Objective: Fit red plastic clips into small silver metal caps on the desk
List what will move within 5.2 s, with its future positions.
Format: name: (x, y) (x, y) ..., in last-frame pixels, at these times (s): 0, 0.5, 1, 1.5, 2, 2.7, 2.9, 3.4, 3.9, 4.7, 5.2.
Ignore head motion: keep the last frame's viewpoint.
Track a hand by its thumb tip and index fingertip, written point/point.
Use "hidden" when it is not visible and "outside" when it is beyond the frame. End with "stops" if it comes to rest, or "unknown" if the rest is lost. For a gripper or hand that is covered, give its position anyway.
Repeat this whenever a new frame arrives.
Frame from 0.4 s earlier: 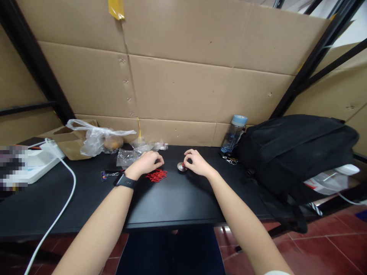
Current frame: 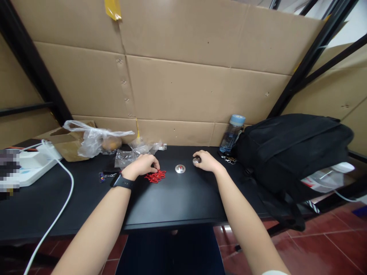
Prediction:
round silver metal cap: (180, 169) (180, 169) (180, 169) (180, 169) (180, 169) (180, 169) (180, 169) (179, 168) (179, 160) (178, 162) (196, 163)
round silver metal cap: (197, 160) (196, 162) (177, 155) (177, 155) (178, 157) (173, 157) (174, 160) (169, 162) (174, 160) (177, 158) (189, 150)
small red plastic clip: hidden (166, 160) (173, 155) (173, 154) (174, 157) (178, 157) (178, 159) (172, 161) (171, 159) (174, 158) (184, 151)
left hand: (158, 170)/(158, 170) (165, 160)/(165, 161) (174, 156)/(175, 157) (173, 156)/(174, 156) (174, 158)/(177, 156) (176, 163)/(176, 155) (176, 165)/(178, 154) (174, 161)/(174, 162) (171, 160)/(172, 160) (175, 160)/(176, 159) (163, 156)/(162, 146)
right hand: (195, 163)/(193, 158) (197, 162)/(194, 159) (176, 162)/(176, 151) (175, 160)/(177, 157) (179, 159)/(178, 160) (184, 159)/(183, 160) (182, 160)/(182, 161) (181, 166)/(180, 162) (182, 161)/(182, 162) (179, 158)/(178, 152) (186, 152)/(188, 146)

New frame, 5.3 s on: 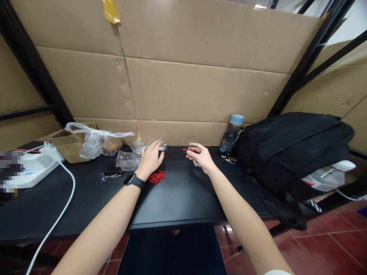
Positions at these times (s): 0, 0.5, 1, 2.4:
round silver metal cap: (190, 150) (194, 147) (193, 148) (193, 167)
small red plastic clip: (185, 150) (190, 148) (188, 150) (189, 168)
small clear plastic bag: (156, 145) (178, 156) (183, 165) (179, 169)
left hand: (163, 153)/(164, 143) (171, 157)/(174, 144) (177, 172)/(179, 174) (178, 176)/(174, 171)
right hand: (187, 152)/(189, 145) (192, 150)/(194, 143) (190, 151)/(191, 144) (190, 177)/(189, 172)

